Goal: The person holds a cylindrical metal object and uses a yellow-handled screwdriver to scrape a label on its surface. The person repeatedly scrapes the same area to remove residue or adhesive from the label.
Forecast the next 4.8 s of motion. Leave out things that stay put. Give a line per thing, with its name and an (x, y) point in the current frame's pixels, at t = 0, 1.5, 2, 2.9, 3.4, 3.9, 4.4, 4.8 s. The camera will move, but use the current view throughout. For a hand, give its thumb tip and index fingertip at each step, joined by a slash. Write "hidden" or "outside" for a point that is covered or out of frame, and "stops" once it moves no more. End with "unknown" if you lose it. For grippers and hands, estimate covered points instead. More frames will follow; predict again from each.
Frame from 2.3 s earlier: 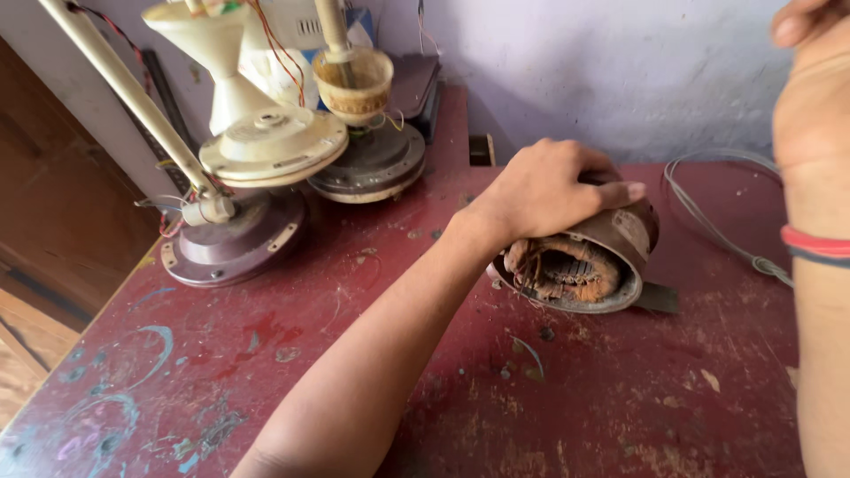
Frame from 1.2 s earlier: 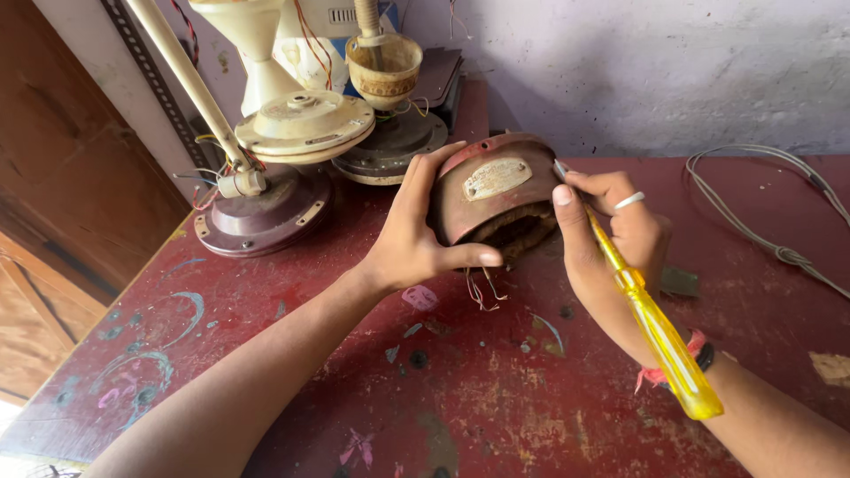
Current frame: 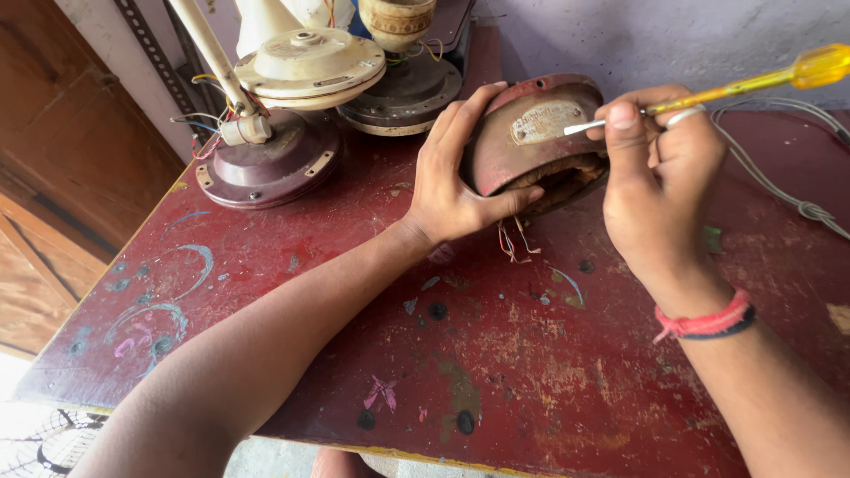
yellow-handled screwdriver: (737, 89) (749, 65) (748, 76) (737, 70) (758, 34) (712, 13) (678, 14) (706, 14)
left hand: (533, 194)/(494, 82) (546, 199)/(499, 95) (546, 191)/(490, 93) (549, 199)/(504, 97) stops
right hand: (619, 111)/(610, 131) (606, 109)/(603, 128) (623, 96)/(617, 120) (605, 111)/(602, 132) (621, 86)/(610, 108) (601, 90)/(645, 34) (588, 91)/(618, 44) (590, 77)/(622, 44)

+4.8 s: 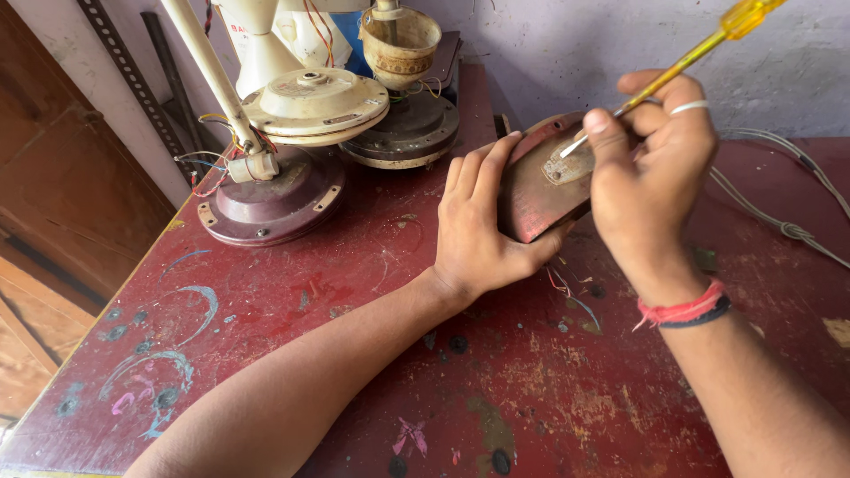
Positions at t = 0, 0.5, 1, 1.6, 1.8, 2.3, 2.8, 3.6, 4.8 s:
yellow-handled screwdriver: (691, 58) (685, 57) (669, 50) (645, 59) (662, 58) (650, 60) (648, 59) (647, 58) (687, 61)
right hand: (586, 113)/(615, 84) (590, 116)/(616, 84) (584, 112)/(604, 86) (574, 116)/(595, 98) (581, 112)/(602, 96) (576, 117)/(592, 99) (579, 119)/(593, 101) (571, 112)/(595, 100) (604, 108)/(631, 92)

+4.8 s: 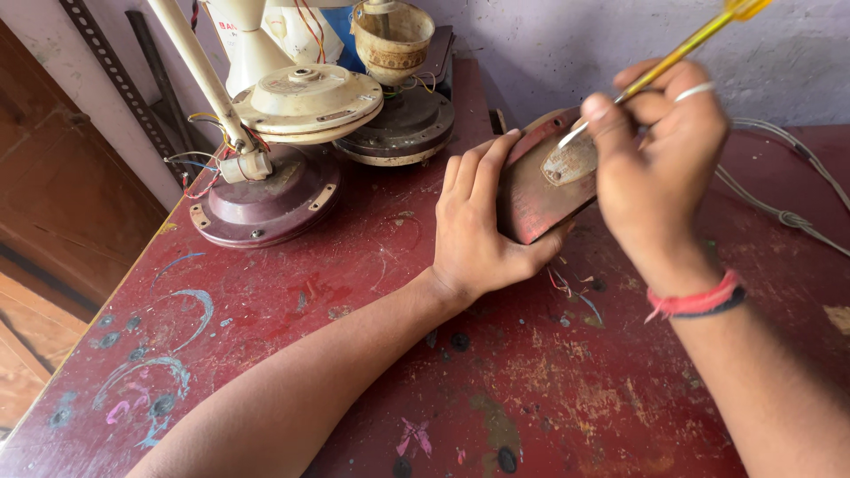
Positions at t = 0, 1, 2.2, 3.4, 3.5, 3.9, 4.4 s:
rusty red cylindrical motor housing: (549, 177) (552, 173) (544, 176) (533, 155) stops
yellow-handled screwdriver: (684, 49) (697, 48) (657, 52) (663, 269) (677, 266) (697, 270) (686, 263)
left hand: (555, 223)/(512, 127) (559, 223)/(513, 127) (552, 229)/(515, 128) (539, 205)/(484, 120) (543, 208)/(488, 119) (552, 209)/(494, 117) (560, 203)/(491, 121)
right hand: (601, 100)/(628, 82) (597, 99)/(626, 84) (579, 115)/(599, 88) (555, 181)/(558, 185) (557, 179)/(563, 183) (572, 181)/(578, 187) (566, 180)/(572, 184)

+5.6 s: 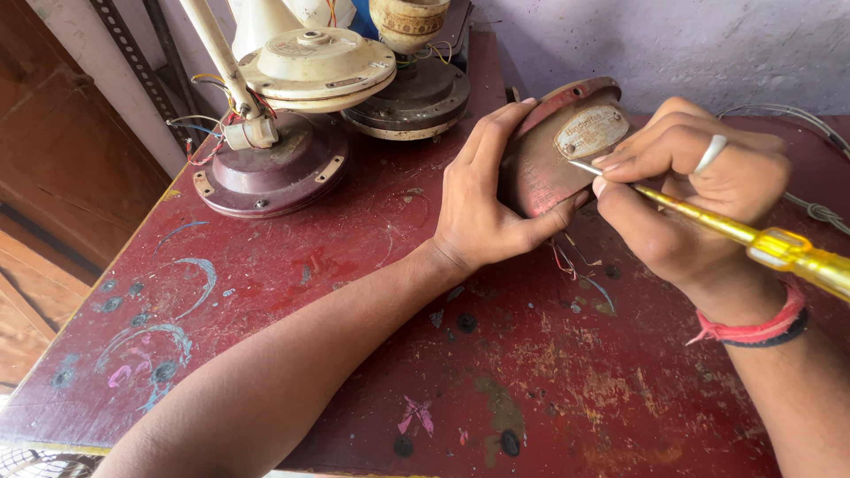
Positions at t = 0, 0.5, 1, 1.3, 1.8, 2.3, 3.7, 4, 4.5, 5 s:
yellow-handled screwdriver: (754, 239) (764, 171) (766, 55) (781, 56) (749, 54) (746, 56) (727, 54) (721, 49) (668, 41) (673, 38)
right hand: (608, 164)/(622, 176) (621, 121)/(631, 109) (635, 107)/(627, 119) (634, 111)/(632, 124) (614, 114)/(611, 132) (614, 119)/(614, 130) (603, 111)/(594, 132) (601, 115)/(590, 135) (588, 104)/(604, 128) (597, 99)/(607, 124)

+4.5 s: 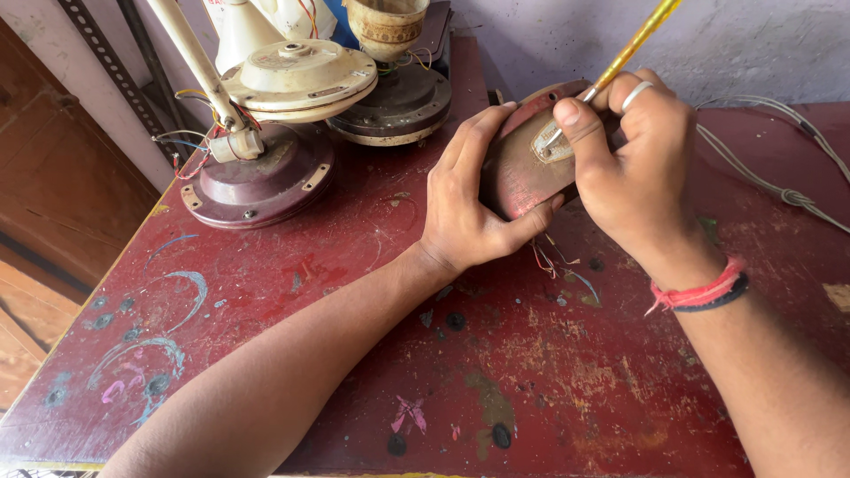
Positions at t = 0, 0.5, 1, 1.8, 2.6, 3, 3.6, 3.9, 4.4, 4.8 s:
yellow-handled screwdriver: (637, 40) (642, 37) (636, 35) (628, 34) (698, 250) (707, 253) (707, 252) (708, 246) (722, 250) (716, 249)
right hand: (565, 103)/(583, 125) (573, 98)/(584, 121) (572, 103)/(582, 120) (566, 104)/(580, 125) (558, 164)/(572, 160) (566, 162)/(578, 165) (562, 165)/(576, 158) (560, 163)/(576, 158) (562, 163)/(579, 159) (551, 156)/(569, 154)

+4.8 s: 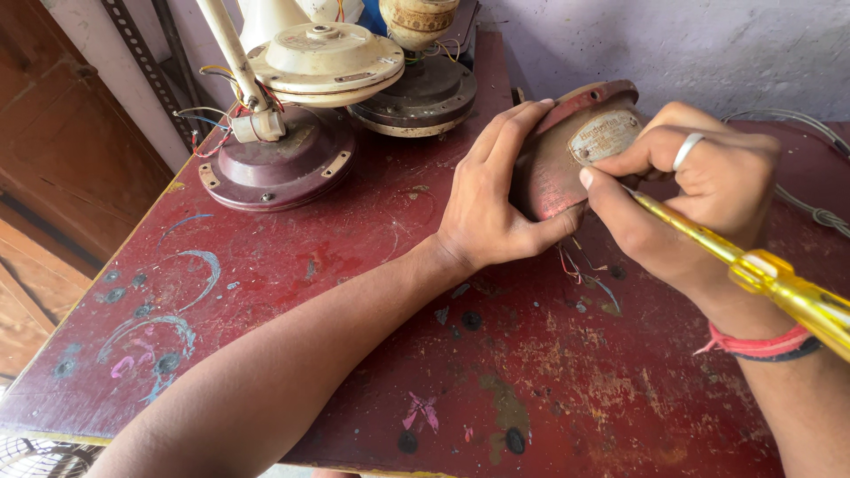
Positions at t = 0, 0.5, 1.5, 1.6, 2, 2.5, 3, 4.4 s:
rusty red cylindrical motor housing: (576, 147) (573, 148) (574, 149) (574, 151) (580, 173) (576, 175) (574, 176) (534, 153)
yellow-handled screwdriver: (750, 266) (720, 264) (732, 264) (752, 250) (841, 105) (815, 159) (818, 182) (647, 288)
left hand: (573, 207)/(545, 101) (576, 210)/(547, 103) (572, 212)/(543, 105) (574, 216)/(543, 107) (568, 234)/(532, 134) (567, 239)/(527, 138) (566, 239)/(527, 141) (547, 203)/(495, 113)
right hand: (581, 158)/(600, 157) (587, 163)/(602, 159) (592, 169)/(607, 161) (620, 155)/(632, 152) (793, 88)/(813, 82) (753, 109)/(756, 102) (743, 101)/(728, 136) (571, 171)/(559, 147)

